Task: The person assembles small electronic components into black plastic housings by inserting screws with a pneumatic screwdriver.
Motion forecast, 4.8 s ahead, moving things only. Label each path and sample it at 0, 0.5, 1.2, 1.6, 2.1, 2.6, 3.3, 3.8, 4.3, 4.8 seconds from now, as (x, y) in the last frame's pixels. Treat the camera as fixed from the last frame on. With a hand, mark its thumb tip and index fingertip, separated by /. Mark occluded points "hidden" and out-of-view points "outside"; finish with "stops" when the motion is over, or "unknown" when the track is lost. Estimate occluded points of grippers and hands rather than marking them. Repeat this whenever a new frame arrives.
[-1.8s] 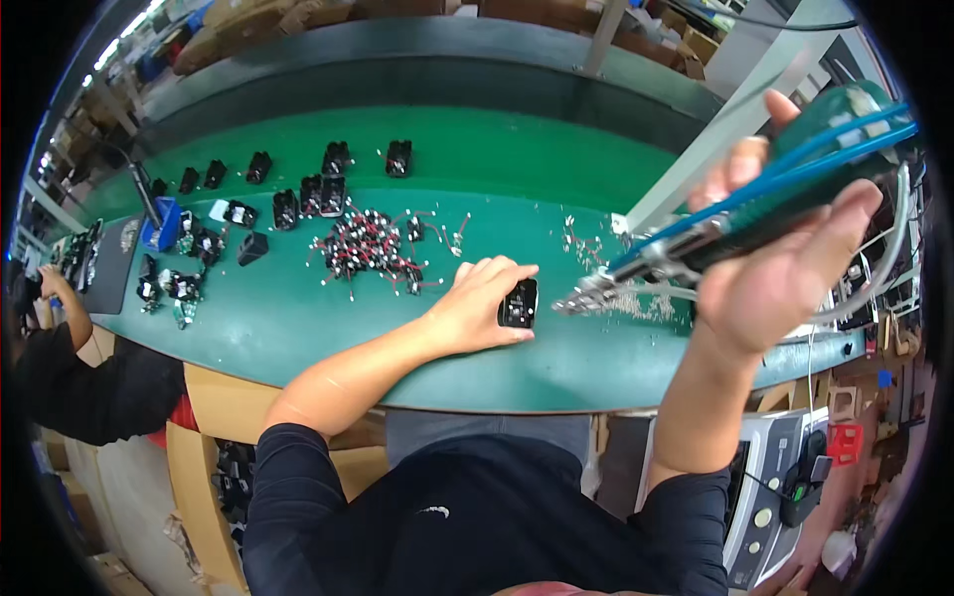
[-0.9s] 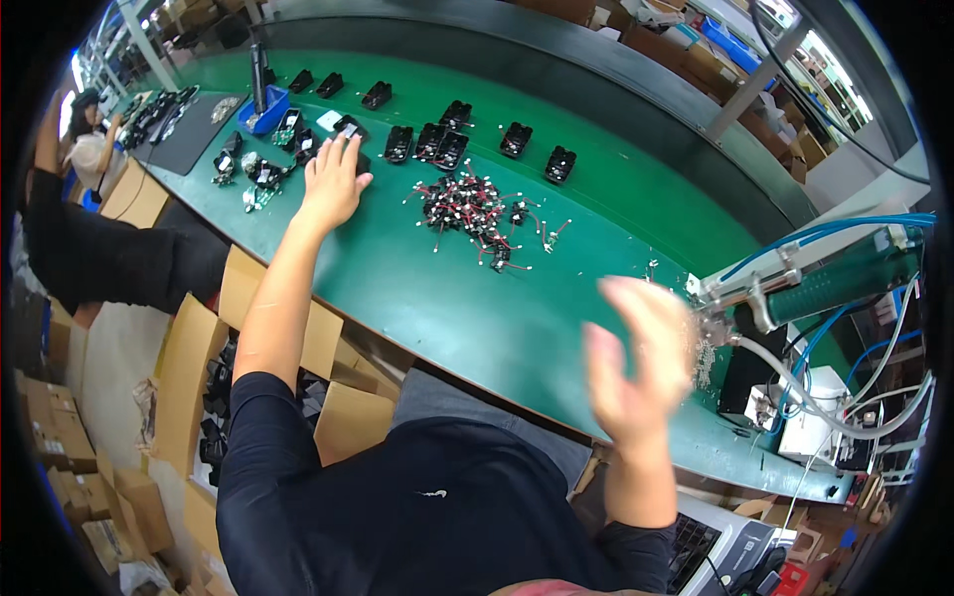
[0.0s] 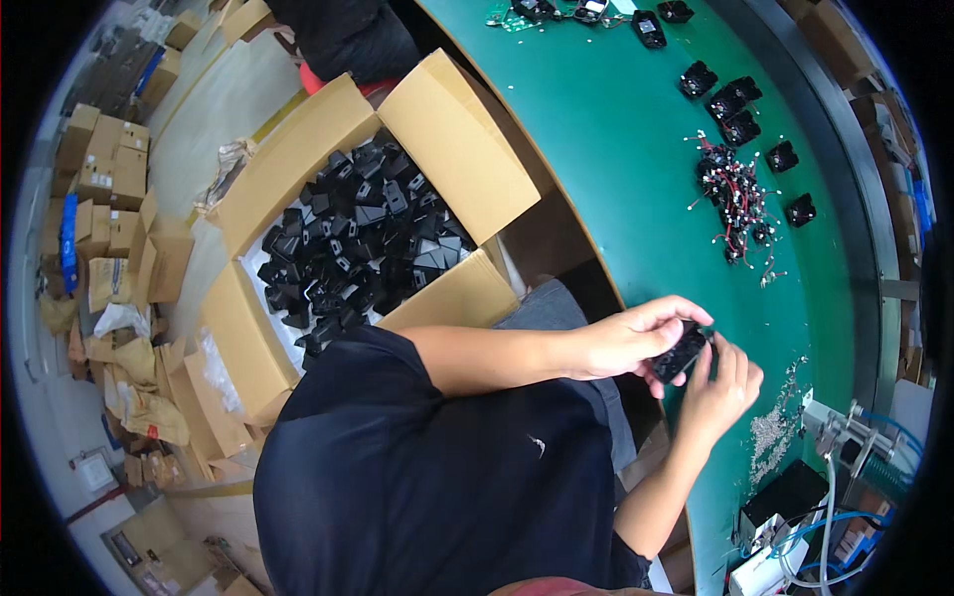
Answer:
green pneumatic screwdriver: (879, 450) (879, 450) (879, 450) (879, 450) (879, 450) (879, 450) (868, 497) (842, 477) (836, 472) (835, 471)
black plastic housing: (678, 350) (815, 352) (789, 344) (752, 361) (748, 371) (746, 363) (741, 367) (733, 374) stops
small black wired component: (715, 346) (710, 415) (715, 398) (747, 375) (736, 371) (736, 362) (731, 366) hidden hidden hidden
left hand: (685, 328)/(708, 319) (805, 399)/(821, 336) (764, 391)/(799, 340) (724, 377)/(774, 348) (715, 378)/(769, 365) (721, 365)/(769, 361) (711, 384)/(760, 350) (701, 394)/(752, 369) stops
right hand: (710, 349)/(721, 338) (711, 385)/(718, 383) (707, 401)/(716, 394) (736, 384)/(747, 384) (732, 378)/(741, 378) (732, 368)/(736, 373) unknown

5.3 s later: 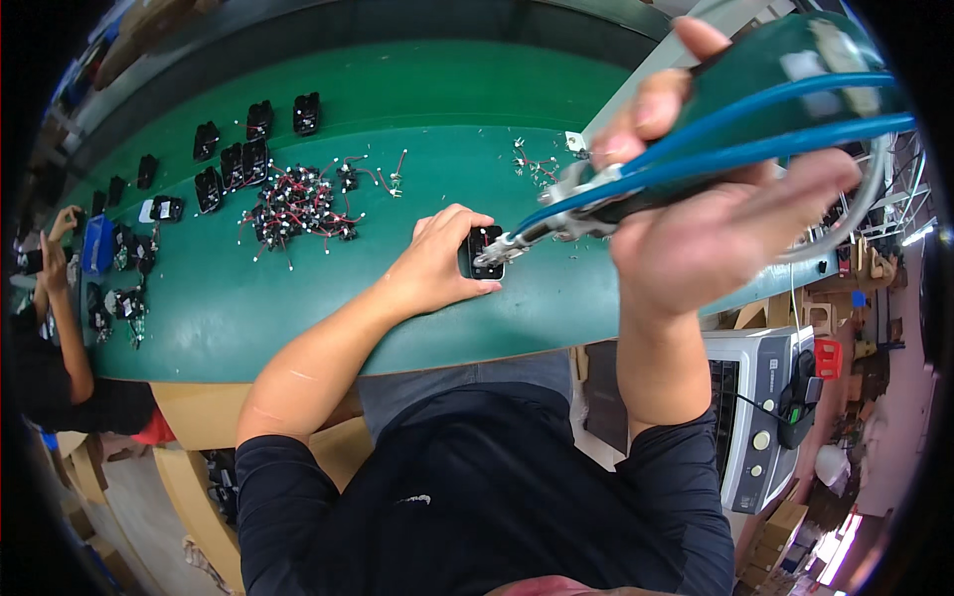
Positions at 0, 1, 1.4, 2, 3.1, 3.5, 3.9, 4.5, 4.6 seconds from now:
green pneumatic screwdriver: (715, 134) (586, 127) (746, 113) (734, 116) outside stops
black plastic housing: (484, 252) (476, 253) (420, 117) (315, 108) stops
black plastic housing: (232, 165) (232, 165) (232, 165) (232, 165) (232, 165) (227, 179) (231, 171) (210, 97) (281, 69)
black plastic housing: (209, 188) (209, 188) (209, 188) (209, 188) (209, 188) (209, 188) (232, 180) (213, 200) (214, 195)
left hand: (494, 287)/(491, 223) (490, 285)/(485, 222) (411, 150)/(413, 91) (310, 336)/(296, 331) (326, 491)/(316, 463) (238, 219)/(217, 153) (259, 200)/(243, 157) (250, 201)/(228, 164) (250, 198)/(228, 161)
right hand: (847, 207)/(678, 44) (667, 172)/(544, 87) (837, 128)/(749, 18) (797, 168)/(795, 104) (277, 166)/(254, 145) (275, 186)/(252, 137) (279, 187)/(266, 139) (296, 107)/(281, 61) (358, 91)/(345, 42)

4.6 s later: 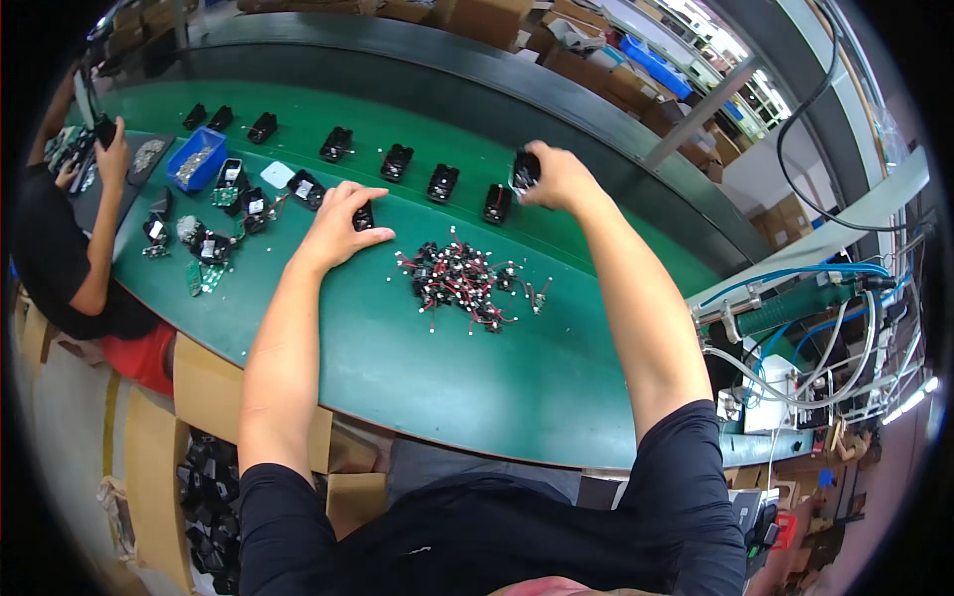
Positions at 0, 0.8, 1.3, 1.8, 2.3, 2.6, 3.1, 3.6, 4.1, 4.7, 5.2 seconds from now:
black plastic housing: (525, 171) (514, 213) stops
black plastic housing: hidden (600, 260) (609, 255) (609, 255) (609, 255) (609, 255) (584, 251) (565, 234) stops
black plastic housing: (362, 216) (363, 219) (404, 217) (498, 177) (652, 267) (661, 275) (613, 255) stops
left hand: (386, 238)/(382, 192) (376, 253)/(385, 196) (419, 250)/(412, 164) (416, 237)/(394, 160) (404, 238)/(408, 166) (401, 241)/(411, 174) (383, 218)/(388, 166) (381, 219)/(386, 169) (377, 211)/(380, 163) (296, 491)/(299, 485) (232, 526)/(209, 528)
right hand: (519, 204)/(524, 155) (582, 265)/(600, 237) (463, 196)/(471, 162) (492, 179)/(505, 164) (662, 264)/(665, 261) (667, 271)/(669, 271) (589, 220)/(596, 229) (638, 234)/(658, 244) (616, 254)/(620, 232) (571, 217)/(587, 204) (301, 486)/(291, 459)

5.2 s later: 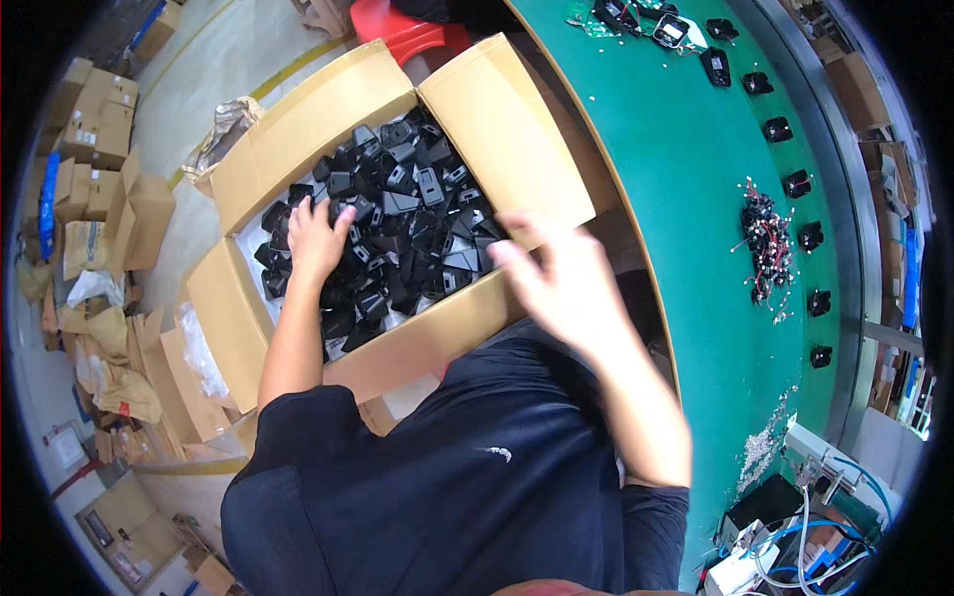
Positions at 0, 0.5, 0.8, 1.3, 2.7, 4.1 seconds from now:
black plastic housing: hidden hidden hidden hidden (747, 383) (725, 409)
small black wired component: hidden hidden hidden hidden (694, 453) (712, 412)
left hand: (347, 214)/(319, 198) (362, 265)/(333, 240) (375, 271)/(352, 239) (429, 251)/(425, 213) (727, 388)/(760, 396) (699, 406)/(749, 415)
right hand: (519, 240)/(530, 212) (435, 260)/(489, 221) (455, 260)/(490, 227) (722, 310)/(727, 303) (689, 453)/(699, 453) (712, 415)/(720, 415)

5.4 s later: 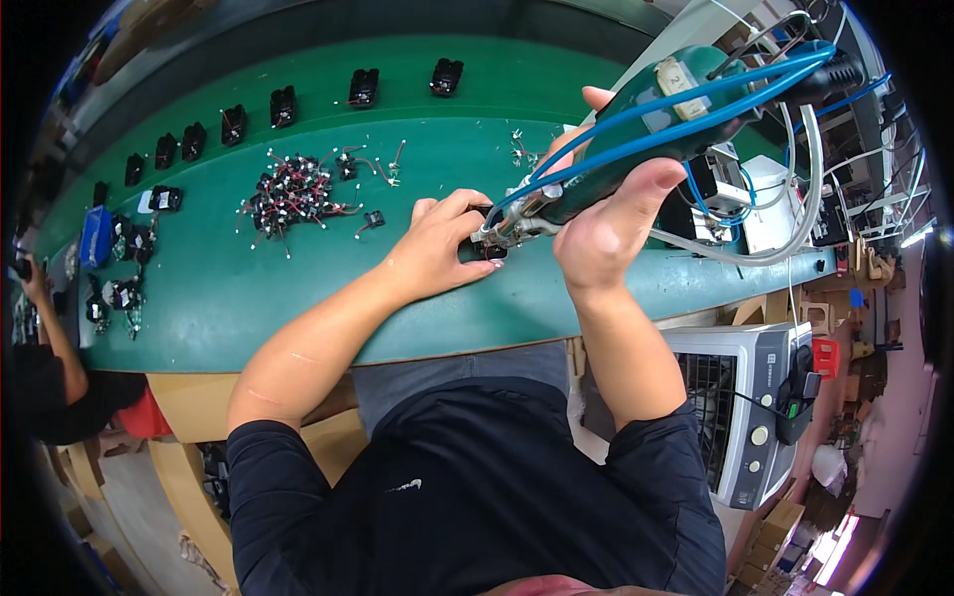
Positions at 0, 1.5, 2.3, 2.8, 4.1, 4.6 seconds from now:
green pneumatic screwdriver: (626, 142) (659, 102) (615, 124) (613, 129) (750, 83) (750, 83)
black plastic housing: (486, 238) (486, 240) (482, 242) (481, 244) (460, 76) (460, 76)
small black wired component: (374, 219) (374, 219) (374, 219) (374, 219) (374, 219) (395, 221)
left hand: (492, 268)/(485, 232) (490, 269)/(486, 225) (488, 274)/(487, 210) (487, 276)/(487, 211) (327, 142)/(334, 112) (206, 421)/(195, 414)
right hand: (690, 184)/(588, 98) (743, 161)/(616, 60) (647, 155)/(567, 148) (643, 172)/(558, 128) (581, 218)/(635, 163) (395, 232)/(385, 210)

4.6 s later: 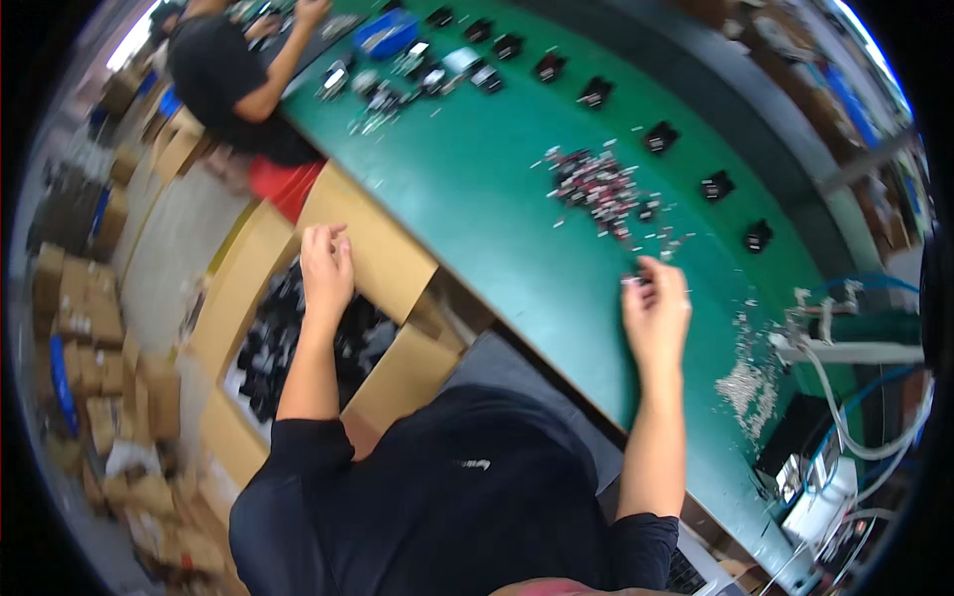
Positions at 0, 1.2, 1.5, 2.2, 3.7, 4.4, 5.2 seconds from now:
green pneumatic screwdriver: (865, 328) (865, 328) (865, 328) (865, 328) (865, 328) (860, 365) (808, 389)
black plastic housing: hidden (536, 269) (694, 328) (681, 347) (676, 355) (678, 343) (672, 347)
small black wired component: (641, 277) (653, 335) (695, 396) (685, 361) (676, 362) (681, 351) hidden
left hand: (342, 244)/(339, 231) (502, 243)/(557, 234) (676, 354)/(718, 314) (656, 369)/(709, 332) (654, 376)/(711, 343) (661, 368)/(698, 330) (656, 375)/(671, 347)
right hand: (630, 282)/(639, 262) (643, 340)/(652, 330) (674, 399)/(690, 385) (670, 373)/(683, 365) (667, 369)/(677, 363) (896, 339)/(904, 338) (831, 453)/(825, 336)

